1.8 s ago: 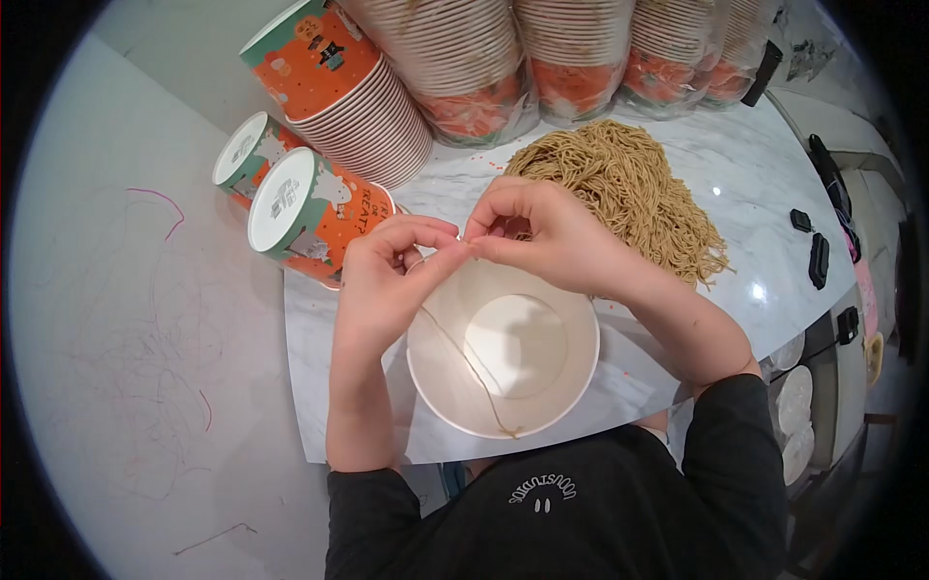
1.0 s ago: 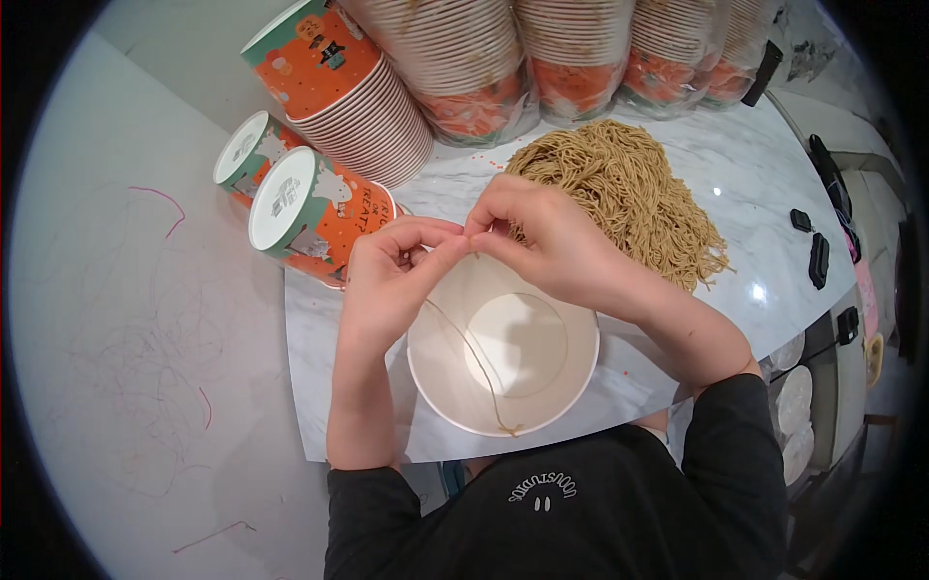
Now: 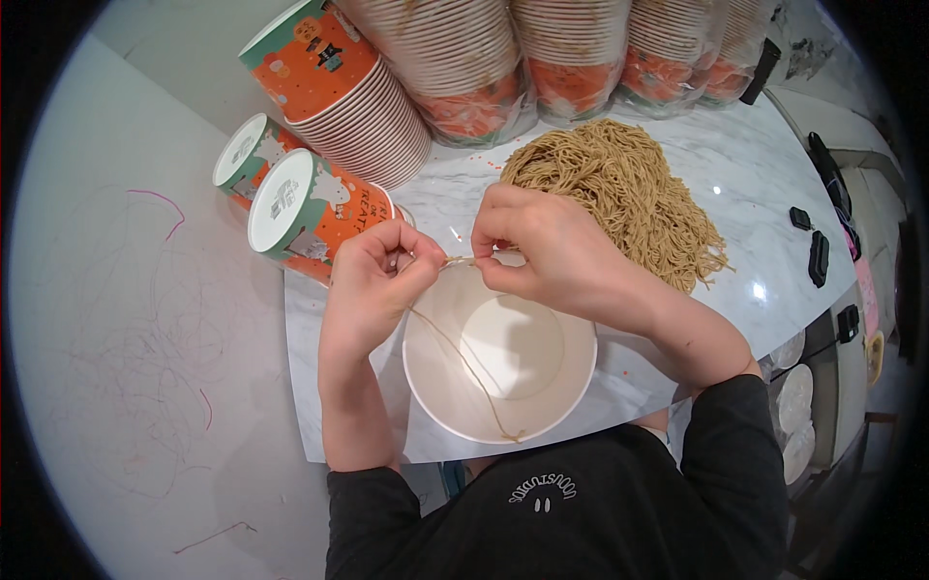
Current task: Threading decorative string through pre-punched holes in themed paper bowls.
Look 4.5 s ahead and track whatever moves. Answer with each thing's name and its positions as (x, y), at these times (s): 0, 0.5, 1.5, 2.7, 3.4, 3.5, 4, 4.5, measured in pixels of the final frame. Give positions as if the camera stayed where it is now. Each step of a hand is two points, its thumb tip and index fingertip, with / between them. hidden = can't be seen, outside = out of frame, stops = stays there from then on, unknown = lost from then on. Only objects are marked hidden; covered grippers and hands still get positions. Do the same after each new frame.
orange paper bowl with string handle: (499, 349) (502, 353) (280, 136) (333, 223) (306, 151) (297, 131) (243, 85) (284, 127)
short stack of strung paper bowls: (319, 215) (319, 215) (319, 215) (363, 297) (311, 299) stops
piece of tan string: (463, 358) (478, 372) (325, 259) hidden hidden hidden hidden hidden
left hand: (438, 254)/(434, 254) (445, 272)/(430, 247) (200, 542)/(174, 477) (339, 285)/(293, 227) (268, 271)/(290, 248) (266, 266)/(282, 238) (215, 264)/(242, 187) (220, 265)/(233, 237)
right hand: (494, 265)/(498, 253) (468, 285)/(458, 266) (384, 167)/(367, 91) (380, 280)/(371, 180) (340, 218)/(353, 146) (331, 199)/(339, 145) (318, 133)/(314, 106) (355, 193)/(347, 119)

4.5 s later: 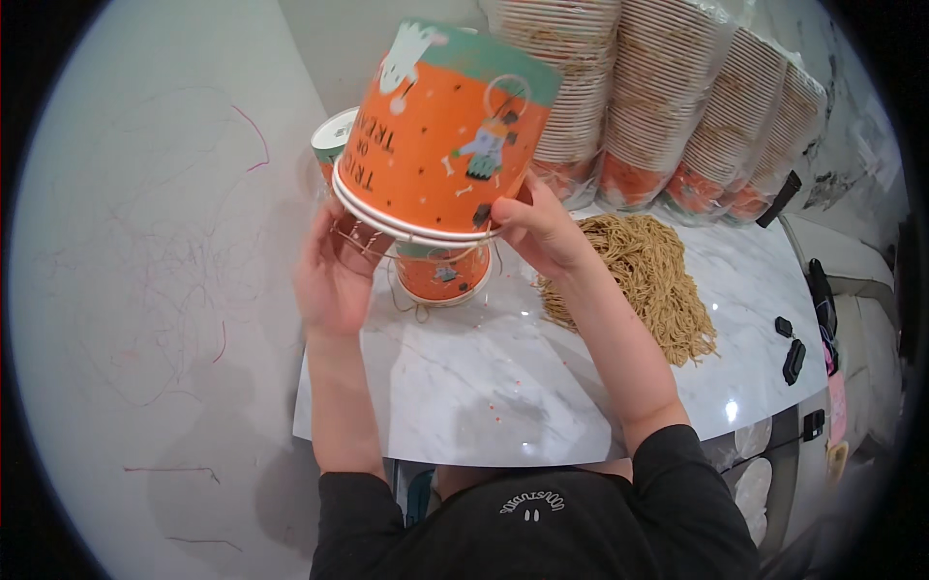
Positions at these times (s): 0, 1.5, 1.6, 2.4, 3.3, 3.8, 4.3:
orange paper bowl with string handle: (444, 130) (430, 238) (427, 235) (325, 115) (347, 150) stops
short stack of strung paper bowls: (441, 273) (442, 305) (441, 303) (333, 166) (368, 210) hidden hidden
stack of orange paper bowls: (445, 88) (445, 88) (445, 88) (445, 88) (430, 90) (444, 127) (421, 92)
left hand: (317, 214)/(342, 196) (395, 278)/(393, 251) (392, 276)/(390, 250) (340, 259)/(304, 240) (363, 259)/(325, 240) (432, 247)/(362, 205) (441, 156)/(371, 109)
right hand: (491, 205)/(476, 147) (450, 313)/(484, 218) (444, 313)/(480, 215) (340, 171)/(373, 94) (390, 78)/(414, 30) (449, 166)/(515, 68) (428, 162)/(501, 54)

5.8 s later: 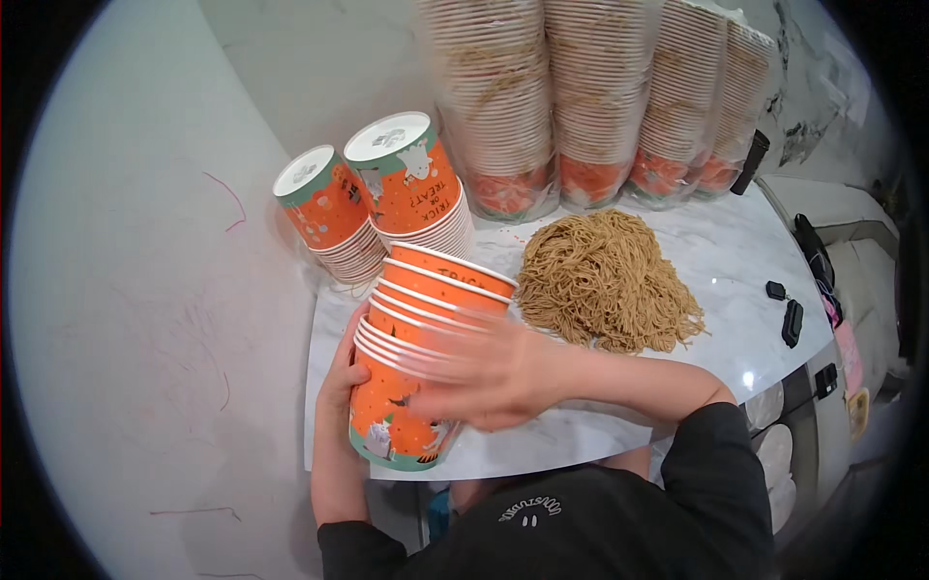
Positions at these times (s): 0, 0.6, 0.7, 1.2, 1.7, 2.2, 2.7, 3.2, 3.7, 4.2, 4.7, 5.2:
stack of orange paper bowls: (418, 355) (387, 397) (374, 410) (331, 469) (302, 501) (351, 498) (420, 504) (440, 474) (414, 464) (400, 467) (378, 483) (398, 495)
orange paper bowl: hidden (397, 380) (388, 379) (359, 353) (309, 291) stops
orange paper bowl: hidden (413, 328) (399, 328) (336, 274) (394, 390) (302, 389) stops
orange paper bowl: hidden hidden hidden hidden (296, 489) (345, 487) (415, 435) (468, 294) (404, 288) stops
orange paper bowl: hidden hidden hidden hidden hidden hidden hidden (460, 441) (420, 432) (413, 429) (519, 368) (464, 360)
orange paper bowl: hidden hidden hidden hidden hidden hidden hidden hidden hidden hidden (382, 462) (398, 488)
left hand: (366, 370)/(376, 298) (361, 457)/(320, 345) (357, 468)/(306, 358) (331, 524)/(259, 437) (273, 544)/(244, 501) (295, 547)/(263, 481) (385, 547)/(347, 426) (409, 531)/(382, 418) (384, 524)/(346, 414) (361, 512)/(342, 386) (355, 546)/(322, 451) (359, 506)/(313, 449)
right hand: (467, 394)/(421, 374) (477, 354)/(453, 323) (462, 344)/(443, 326) (375, 267)/(361, 257) (486, 404)/(452, 401) (419, 472)/(365, 439) (526, 460)/(516, 458) (497, 331)/(488, 323) (427, 348)/(415, 332) (489, 494)/(464, 478) (549, 415)/(526, 395) (513, 516)/(442, 498)

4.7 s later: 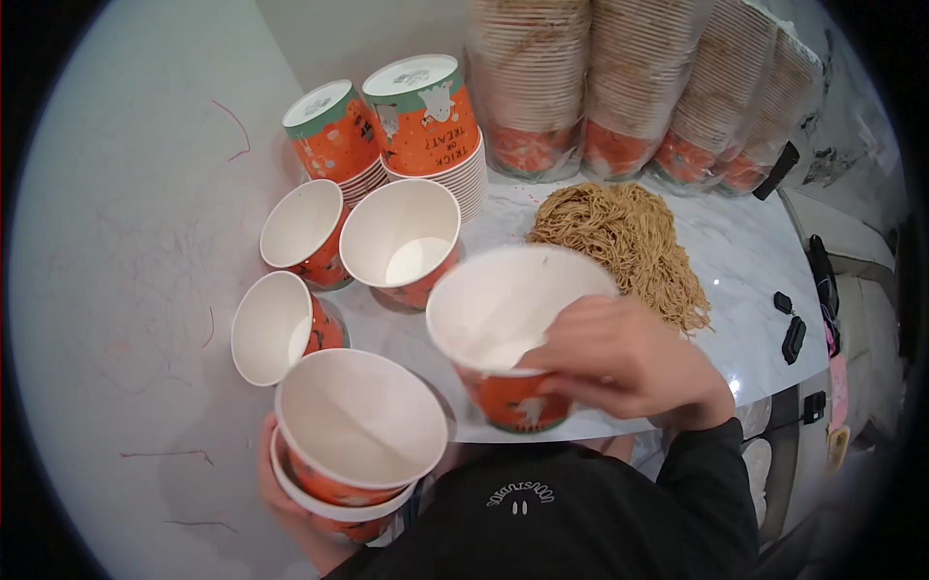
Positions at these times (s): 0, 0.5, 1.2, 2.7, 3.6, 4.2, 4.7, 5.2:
stack of orange paper bowls: (356, 442) (374, 457) (400, 452) (786, 246) (768, 202) stops
orange paper bowl: (520, 333) (460, 318) (460, 318) (460, 318) (515, 278) (489, 244) stops
orange paper bowl: (361, 419) (376, 449) (724, 215) (712, 195) stops
piece of tan string: hidden hidden hidden hidden hidden (644, 275) (586, 282) (588, 247)
left hand: (326, 508)/(301, 402) (332, 467)/(291, 400) (332, 394)/(308, 330) outside (535, 320)/(539, 293) (613, 291)/(611, 261) (555, 288)/(561, 280) (571, 245)/(562, 271)
right hand: (547, 389)/(526, 364) (495, 495)/(421, 469) (720, 209)/(714, 191) (792, 240)/(797, 224) (605, 261)/(610, 251) (641, 306)/(641, 295) (570, 308)/(571, 235) (599, 257)/(593, 239)

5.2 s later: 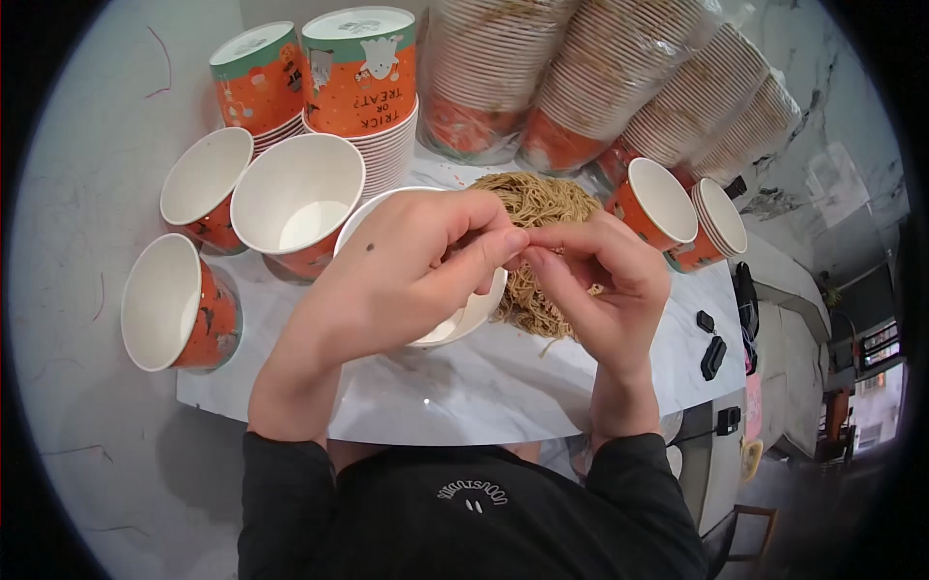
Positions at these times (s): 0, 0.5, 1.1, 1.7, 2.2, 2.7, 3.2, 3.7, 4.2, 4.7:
orange paper bowl: (421, 270) (431, 274) (445, 274) (447, 271) (441, 232) (435, 252) (466, 314) (501, 343) (421, 418) (436, 337)
piece of tan string: (525, 244) (513, 243) (500, 243) (511, 234) (512, 233) (517, 237) (525, 211) (503, 219) (441, 337) (439, 209)
left hand: (506, 239)/(490, 266) (460, 205)/(462, 185) (481, 220)/(484, 202) (508, 213)/(486, 214) (503, 228)/(506, 220) (487, 233)/(480, 238) (491, 223)/(482, 222) (491, 196)/(487, 206) (475, 251)/(499, 260) (427, 144)/(429, 112)
right hand: (535, 256)/(533, 236) (847, 424)/(847, 410) (516, 250)/(518, 236) (522, 247)/(529, 236) (518, 242)/(524, 228) (536, 249)/(532, 224) (551, 212)/(550, 205) (504, 244)/(502, 229) (458, 331)/(449, 318) (467, 251)/(462, 239)

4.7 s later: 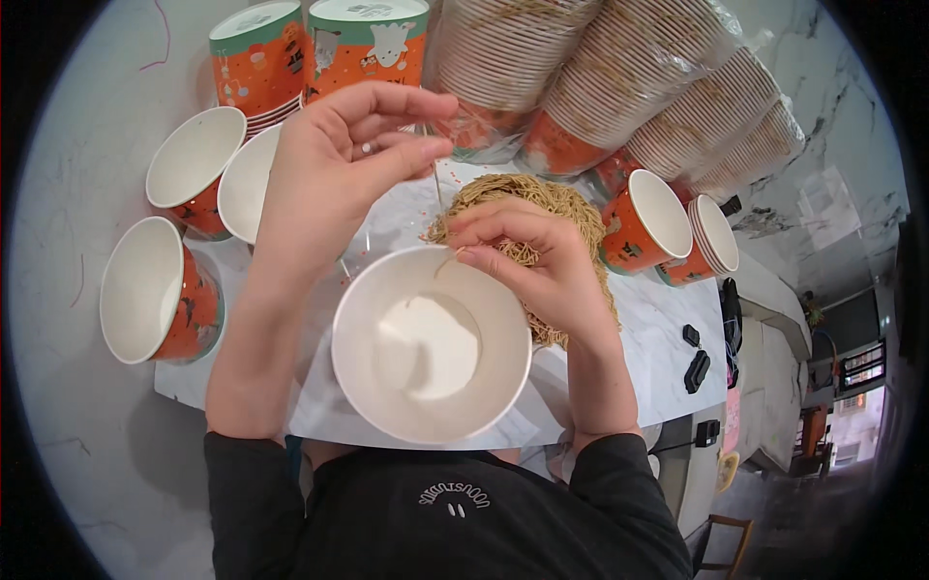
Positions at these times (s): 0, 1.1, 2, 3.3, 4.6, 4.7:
orange paper bowl: (431, 344) (429, 344) (454, 350) (443, 356) (448, 346) (448, 346)
piece of tan string: (441, 210) (435, 231) (454, 227) (437, 255) (457, 229) (457, 229)
left hand: (437, 141)/(440, 107) (421, 216)/(420, 213) (445, 234)/(447, 219) (437, 238)/(439, 242) (447, 227)/(454, 225) (446, 227)/(454, 223)
right hand: (466, 255)/(462, 242) (453, 230)/(448, 234) (469, 229)/(465, 212) (449, 259)/(455, 252) (463, 218)/(467, 213) (462, 220)/(466, 218)

